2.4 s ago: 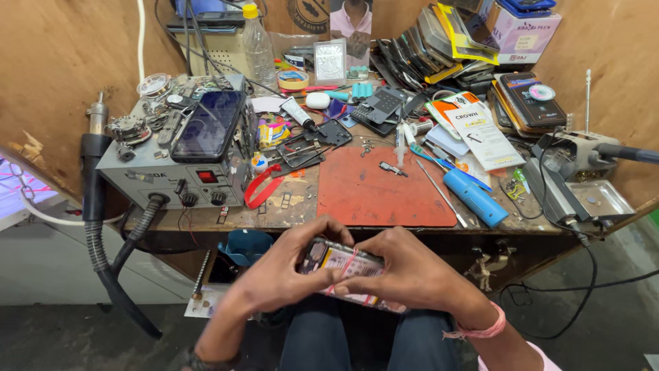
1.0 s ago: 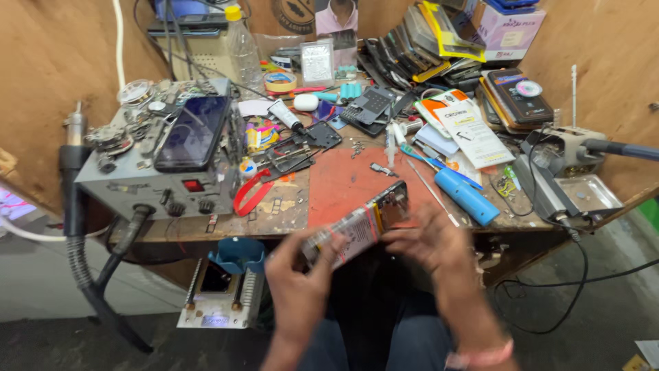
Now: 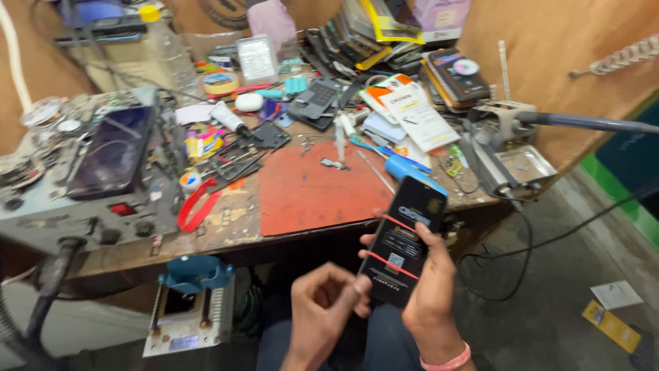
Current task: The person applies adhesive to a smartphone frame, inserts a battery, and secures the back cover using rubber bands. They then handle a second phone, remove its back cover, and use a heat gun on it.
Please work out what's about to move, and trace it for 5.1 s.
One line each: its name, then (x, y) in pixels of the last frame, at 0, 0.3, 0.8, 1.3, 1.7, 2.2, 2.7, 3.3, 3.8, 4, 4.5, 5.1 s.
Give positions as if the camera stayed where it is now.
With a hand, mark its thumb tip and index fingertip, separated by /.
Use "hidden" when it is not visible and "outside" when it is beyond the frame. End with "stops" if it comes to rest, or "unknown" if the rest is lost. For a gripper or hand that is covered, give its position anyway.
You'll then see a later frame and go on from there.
black phone with Crown screen film and red bands: (404, 240) (449, 260) (446, 237) (357, 219) (335, 228) (336, 211) (345, 197) (322, 233) (314, 253) (315, 251) (326, 242) (369, 225)
yellow rubber band: hidden hidden (448, 148) (339, 165) (307, 178) (320, 188) (330, 197) (311, 231) (300, 256) (300, 254) (314, 242) (355, 224)
left hand: (359, 271)/(360, 279) (435, 177)/(432, 172) (450, 156)/(443, 157) (336, 182)/(336, 185) (298, 166)/(302, 173) (312, 231)/(308, 221) (299, 265)/(291, 253) (258, 211)/(266, 210) (272, 138)/(292, 184) (274, 139)/(285, 186) (297, 165)/(301, 184) (365, 186)/(367, 190)
right hand: (424, 227)/(388, 214) (475, 240)/(448, 227) (460, 213)/(447, 208) (353, 191)/(349, 185) (321, 206)/(319, 206) (333, 180)/(334, 165) (354, 161)/(355, 149) (318, 201)/(314, 184) (304, 225)/(297, 220) (306, 223)/(301, 222) (323, 211)/(312, 203) (368, 221)/(358, 210)

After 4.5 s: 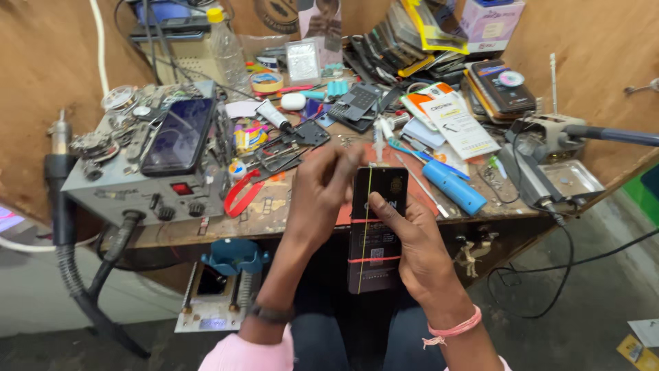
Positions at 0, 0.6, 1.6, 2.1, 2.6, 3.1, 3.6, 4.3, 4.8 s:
black phone with Crown screen film and red bands: (377, 230) (415, 220) (374, 185) (354, 212) (347, 221) (350, 223) (344, 215) (326, 196) (323, 188)
yellow rubber band: (366, 229) (402, 218) (359, 186) (337, 210) (331, 219) (333, 222) (329, 210) (316, 204) (311, 198)
yellow rubber band: hidden hidden (461, 129) (368, 158) (379, 146) (368, 165) (365, 173) (346, 183) (340, 184)
left hand: (358, 154)/(358, 173) (414, 182)/(415, 187) (369, 151)/(380, 156) (364, 178)/(366, 169) (357, 184)/(358, 175) (359, 188)/(363, 180) (356, 183)/(354, 175) (312, 156)/(312, 150) (297, 149)/(294, 141)
right hand: (377, 200)/(366, 192) (416, 216)/(405, 206) (460, 137)/(463, 131) (380, 160)/(373, 152) (388, 150)/(380, 139) (379, 165)/(365, 153) (367, 195)/(371, 166) (378, 227)/(381, 219) (376, 236)/(381, 230)

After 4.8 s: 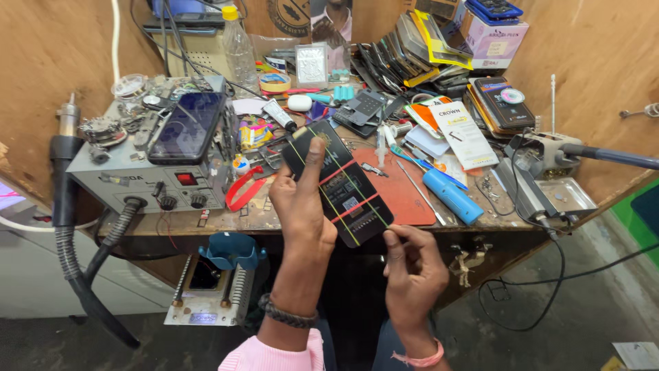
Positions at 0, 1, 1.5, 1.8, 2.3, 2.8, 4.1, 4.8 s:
black phone with Crown screen film and red bands: (337, 183) (367, 202) (367, 211) (367, 208) (370, 201) (375, 176) (367, 173) (362, 168)
yellow rubber band: (324, 193) (351, 211) (363, 224) (361, 225) (350, 214) (363, 187) (359, 188) (352, 181)
yellow rubber band: (352, 181) (376, 198) (379, 205) (382, 203) (377, 202) (382, 175) (373, 174) (368, 170)
left hand: (316, 143)/(312, 136) (362, 156)/(362, 141) (345, 148)/(380, 146) (346, 144)/(377, 149) (333, 123)/(358, 143) (343, 138)/(345, 134) (332, 149)/(333, 145) (331, 151)/(333, 145)
right hand: (385, 235)/(390, 229) (378, 220)/(364, 215) (389, 224)/(365, 229) (388, 224)/(366, 228) (375, 220)/(362, 220) (380, 188)/(372, 191) (374, 187)/(368, 186) (351, 212)/(383, 160)

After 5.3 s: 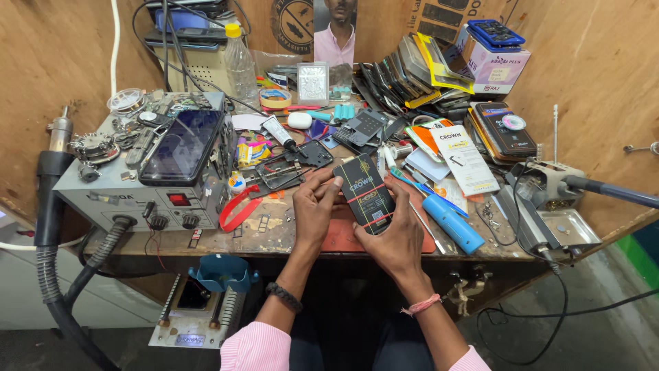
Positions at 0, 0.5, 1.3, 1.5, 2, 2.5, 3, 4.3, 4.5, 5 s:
black phone with Crown screen film and red bands: (366, 195) (386, 185) (413, 154) (437, 123) (448, 142) (459, 152) stops
blue and white gradient smartphone: (194, 295) (194, 295) (194, 295) (194, 295) (194, 295) (194, 295) (192, 298) outside (238, 333) (344, 193)
left hand: (338, 180)/(340, 172) (341, 179)/(353, 178) (352, 184)/(358, 187) (352, 185)/(358, 187) (352, 184)/(358, 187) (375, 318)/(353, 321) (206, 311)/(194, 305) (177, 355)/(200, 356) (219, 351)/(269, 325) (348, 198)/(366, 174)
right hand: (355, 225)/(388, 180) (383, 211)/(388, 182) (422, 168)/(402, 163) (434, 145)/(450, 132) (440, 164)/(467, 149) (419, 164)/(438, 147) (367, 210)/(374, 221) (384, 205)/(382, 217) (384, 206)/(383, 216) (371, 223)/(357, 226)

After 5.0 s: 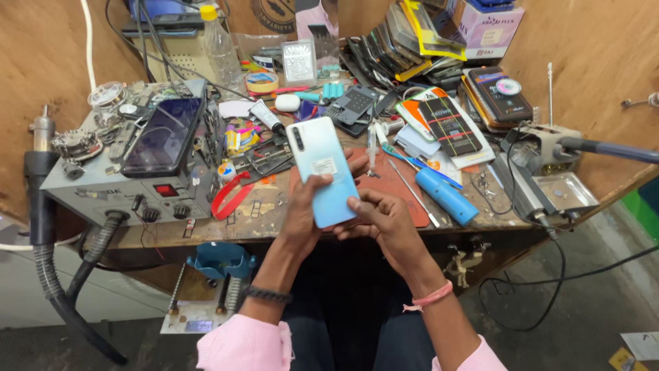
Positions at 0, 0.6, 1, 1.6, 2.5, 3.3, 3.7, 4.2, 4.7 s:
blue and white gradient smartphone: (323, 172) (341, 154) (307, 155) (256, 166) (222, 130) (298, 180) (302, 178) (321, 183) (377, 169)
blue cylindrical tool: (446, 197) (446, 197) (446, 197) (446, 197) (446, 197) (454, 180) (475, 183) (448, 185) (461, 190)
left hand: (329, 176)/(349, 152) (332, 171)/(352, 152) (300, 150)/(322, 144) (232, 164)/(265, 142) (181, 121)/(234, 101) (280, 170)/(313, 167) (287, 169)/(312, 164) (316, 188)/(328, 173) (363, 168)/(350, 150)
right hand: (356, 201)/(343, 205) (377, 176)/(357, 182) (396, 159)/(379, 166) (353, 209)/(354, 205) (392, 192)/(398, 177) (450, 179)/(463, 167) (468, 182)/(484, 168) (430, 192)/(440, 176) (386, 178)/(375, 172)

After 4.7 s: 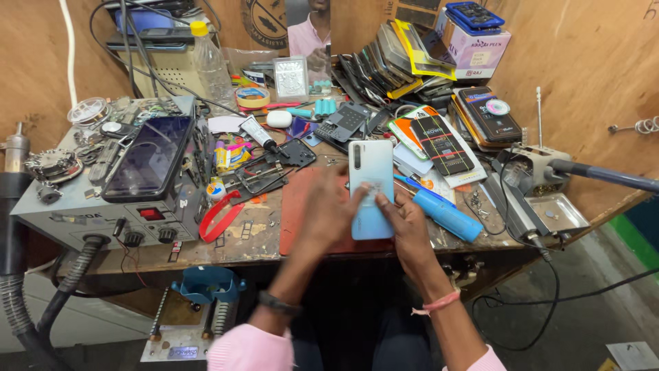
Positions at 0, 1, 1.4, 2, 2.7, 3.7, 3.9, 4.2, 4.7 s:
blue and white gradient smartphone: (372, 190) (408, 184) (433, 178) (425, 189) (394, 190) (359, 203) (358, 205) (359, 198) (364, 204)
small thin metal pry blade: hidden hidden hidden hidden (368, 219) (350, 212) stops
left hand: (356, 187)/(343, 167) (298, 136)/(288, 139) (305, 154)/(292, 141) (389, 237)/(394, 208) (367, 246)/(372, 222) (345, 232)/(347, 217) (346, 234)/(347, 218) (348, 234)/(350, 221) (348, 231)/(345, 212)
right hand: (380, 197)/(369, 190) (439, 189)/(396, 181) (460, 190)/(424, 168) (435, 203)/(417, 174) (398, 201)/(387, 187) (358, 224)/(362, 185) (357, 224)/(362, 186) (356, 225)/(361, 188) (365, 221)/(360, 195)

